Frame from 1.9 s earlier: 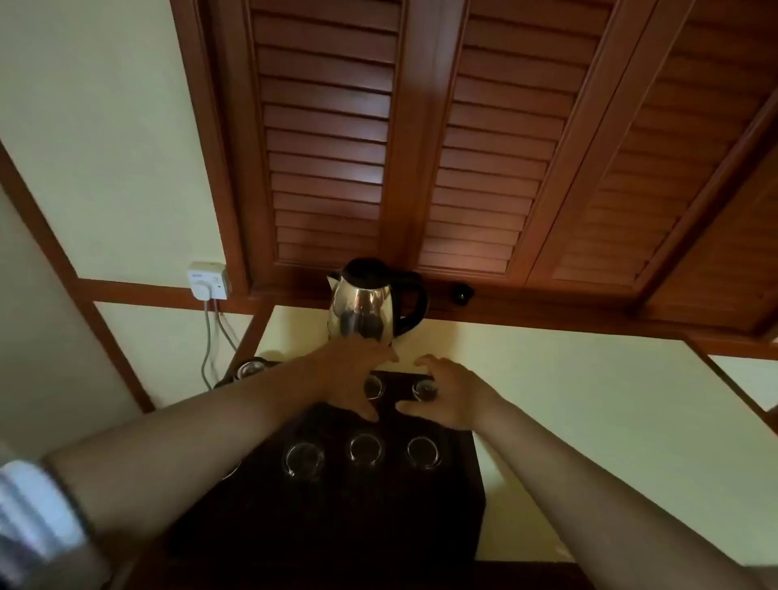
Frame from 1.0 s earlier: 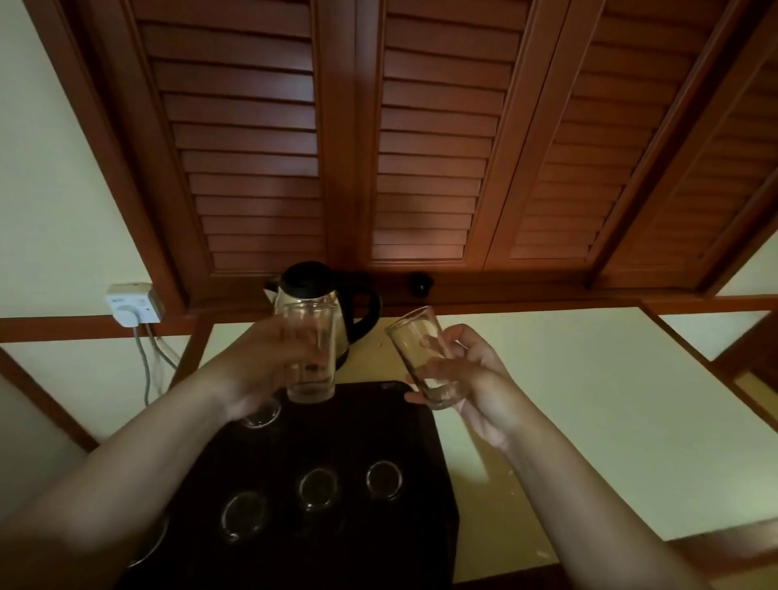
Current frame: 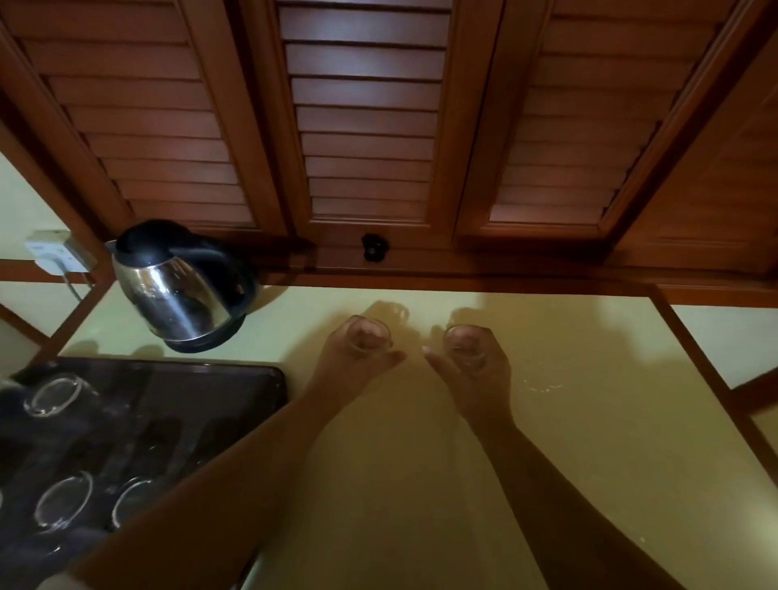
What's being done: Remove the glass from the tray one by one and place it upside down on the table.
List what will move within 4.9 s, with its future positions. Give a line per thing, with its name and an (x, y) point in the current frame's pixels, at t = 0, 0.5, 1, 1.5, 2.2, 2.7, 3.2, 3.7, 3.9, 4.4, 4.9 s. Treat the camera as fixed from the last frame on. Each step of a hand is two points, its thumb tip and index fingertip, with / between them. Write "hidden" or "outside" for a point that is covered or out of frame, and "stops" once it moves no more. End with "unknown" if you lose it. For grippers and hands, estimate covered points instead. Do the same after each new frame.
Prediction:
clear drinking glass: (464, 353) (451, 346) stops
clear drinking glass: outside outside outside outside outside outside outside (63, 354) (236, 364) (534, 352) (551, 354)
clear drinking glass: (61, 401) (61, 401) (61, 401) (61, 400) (62, 398) (79, 391) (127, 376) (273, 394) (409, 388) (613, 360) (626, 362)
left hand: (395, 360)/(372, 350) (399, 352)/(380, 345) (371, 368)/(319, 304) (124, 360)/(111, 293) outside/(36, 375) outside outside (52, 387)/(135, 316) (265, 382)/(291, 335) (585, 378)/(540, 343) (586, 377)/(555, 337)
right hand: (427, 348)/(451, 338) (417, 351)/(437, 334) (425, 361)/(484, 295) (200, 383)/(220, 306) outside/(82, 367) (43, 387)/(86, 378) (62, 412)/(55, 365) (207, 437)/(213, 398) (359, 407)/(375, 386) (590, 359)/(601, 346) (608, 356)/(619, 345)

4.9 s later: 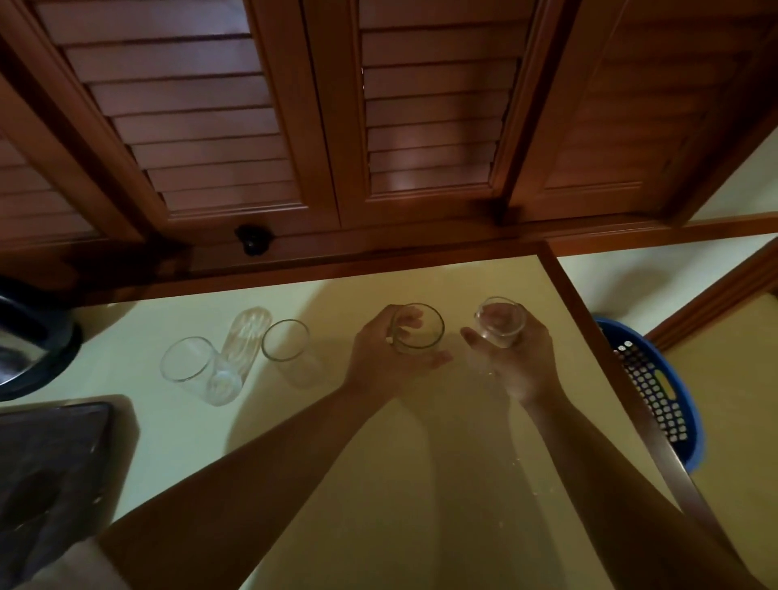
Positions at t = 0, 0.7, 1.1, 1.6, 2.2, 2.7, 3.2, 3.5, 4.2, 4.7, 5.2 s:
clear drinking glass: (293, 353) (293, 353) (289, 350) (274, 356) stops
clear drinking glass: outside outside outside outside outside outside outside outside (154, 518) (165, 524) (167, 531)
clear drinking glass: outside outside outside outside outside outside outside outside (269, 504) (293, 508) (290, 507)
left hand: (447, 358)/(417, 318) (266, 390)/(218, 292) (218, 398)/(199, 334) (68, 466)/(67, 321) outside outside outside outside (184, 545)/(170, 509) (205, 541)/(178, 514) outside/(59, 453)
right hand: (466, 332)/(482, 317) (373, 339)/(403, 253) (271, 376)/(279, 307) (119, 376)/(147, 277) outside outside outside outside (220, 529)/(241, 497) (254, 530)/(267, 503) (174, 567)/(241, 430)

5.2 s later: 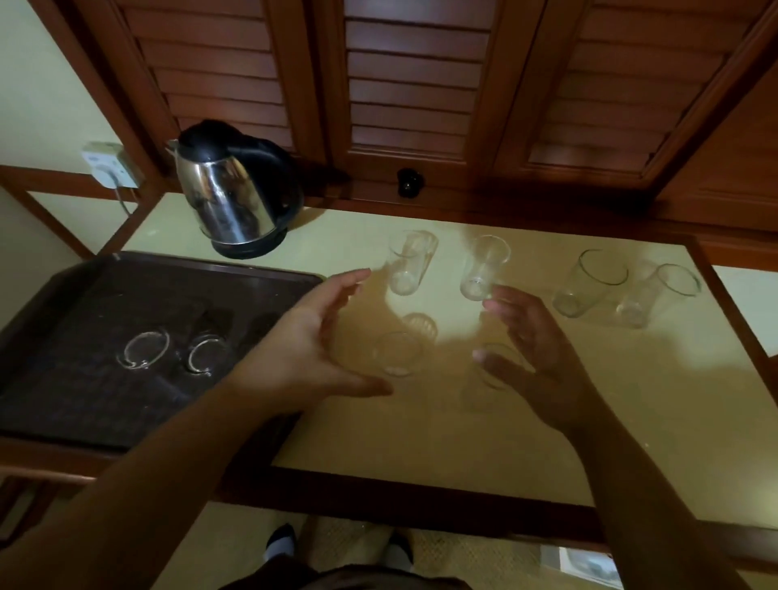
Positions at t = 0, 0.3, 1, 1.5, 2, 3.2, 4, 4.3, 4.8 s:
clear drinking glass: (146, 350) (143, 352) (138, 357) (42, 322) (112, 320) (603, 370) (621, 387) (663, 393) (663, 393)
clear drinking glass: (208, 356) (208, 356) (220, 354) (208, 360) (218, 360) (733, 393) (760, 410) (736, 407) (736, 407)
left hand: (384, 394)/(377, 273) (249, 318)/(257, 273) (131, 388)/(155, 348) (32, 328)/(105, 307) (141, 318)/(140, 293) (620, 402)/(603, 371) (637, 425)/(614, 362) (666, 431)/(636, 317) (404, 324)/(411, 242)
right hand: (473, 360)/(488, 296) (313, 310)/(324, 266) (180, 375)/(233, 342) (172, 365)/(203, 342) (168, 376)/(199, 332) (679, 400)/(706, 372) (724, 430)/(727, 350) (713, 375)/(730, 288) (426, 312)/(426, 249)

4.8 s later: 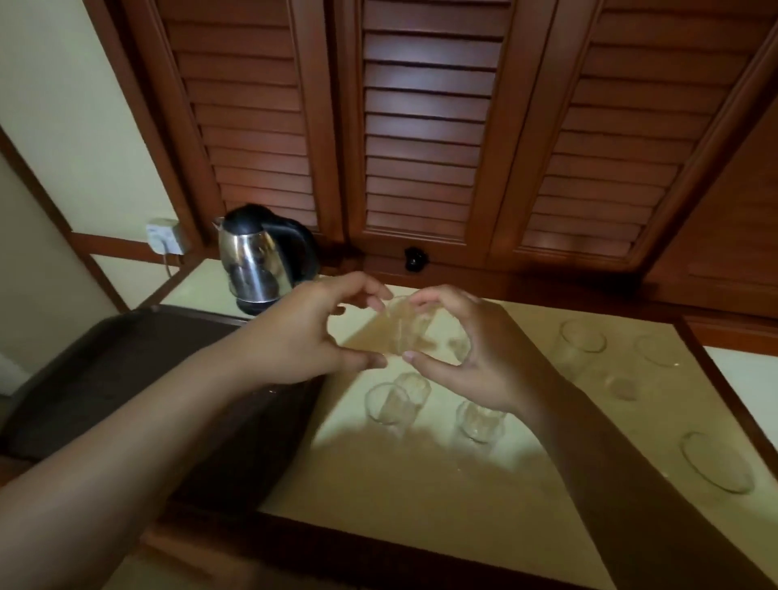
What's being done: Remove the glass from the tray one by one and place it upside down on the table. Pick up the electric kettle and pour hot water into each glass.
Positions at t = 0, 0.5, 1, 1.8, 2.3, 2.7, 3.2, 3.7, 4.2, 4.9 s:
steel electric kettle with black handle: (259, 259) (259, 259) (260, 260) (251, 223) (283, 241) (388, 314) (470, 457) (469, 476) (457, 478) (454, 493)
left hand: (385, 366)/(395, 299) (204, 282)/(210, 258) (253, 266)/(245, 239) (234, 245)/(227, 192) (255, 282)/(258, 197) (364, 364)/(363, 253) (460, 536)/(458, 400) (453, 521)/(460, 434) (449, 524)/(457, 443) (434, 525)/(454, 466)
right hand: (406, 358)/(409, 306) (249, 271)/(259, 261) (298, 219)/(288, 240) (305, 177)/(308, 191) (366, 198)/(334, 213) (536, 274)/(496, 299) (672, 432)/(600, 482) (622, 436)/(570, 502) (594, 409)/(561, 509) (570, 400)/(552, 503)

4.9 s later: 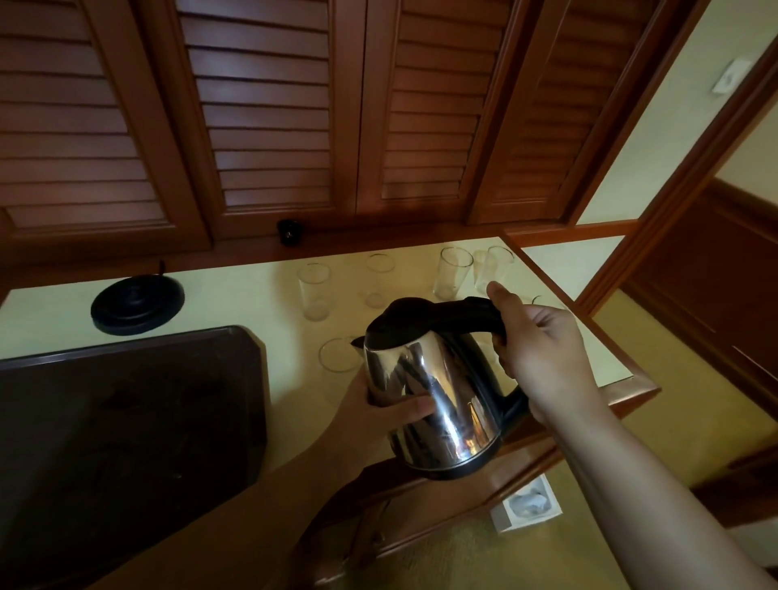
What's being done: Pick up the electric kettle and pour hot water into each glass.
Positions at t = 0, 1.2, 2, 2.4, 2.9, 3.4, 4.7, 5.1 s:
steel electric kettle with black handle: (429, 387) (439, 389) (442, 392) (438, 384) (505, 371) (532, 357) stops
left hand: (430, 409)/(422, 369) (441, 400)/(441, 359) (440, 410)/(431, 366) (456, 416)/(421, 351) (516, 387)/(478, 338) (539, 368)/(498, 339) (532, 360)/(491, 342) (535, 362)/(496, 347)
right hand: (494, 282)/(500, 353) (498, 283)/(499, 350) (502, 285)/(504, 354) (534, 298)/(511, 332) (603, 276)/(582, 321) (591, 254)/(575, 307) (562, 251)/(562, 304) (569, 252)/(566, 303)

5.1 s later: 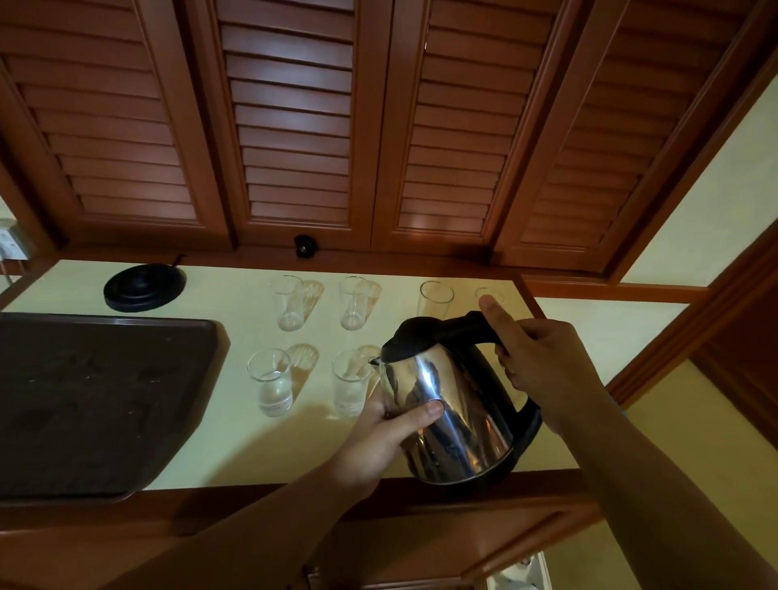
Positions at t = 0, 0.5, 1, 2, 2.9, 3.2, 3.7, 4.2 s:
steel electric kettle with black handle: (445, 403) (447, 405) (440, 405) (537, 421) (550, 424) (554, 420) (558, 418) (560, 419)
left hand: (441, 415)/(427, 391) (451, 418)/(432, 397) (438, 422)/(424, 387) (542, 423)/(511, 385) (546, 411)/(522, 396) (539, 410)/(526, 409) (551, 405)/(530, 396) (569, 407)/(530, 400)
right hand: (486, 299)/(490, 356) (487, 304)/(497, 356) (500, 314)/(500, 365) (622, 341)/(613, 399) (609, 326)/(601, 382) (613, 320)/(606, 376) stops

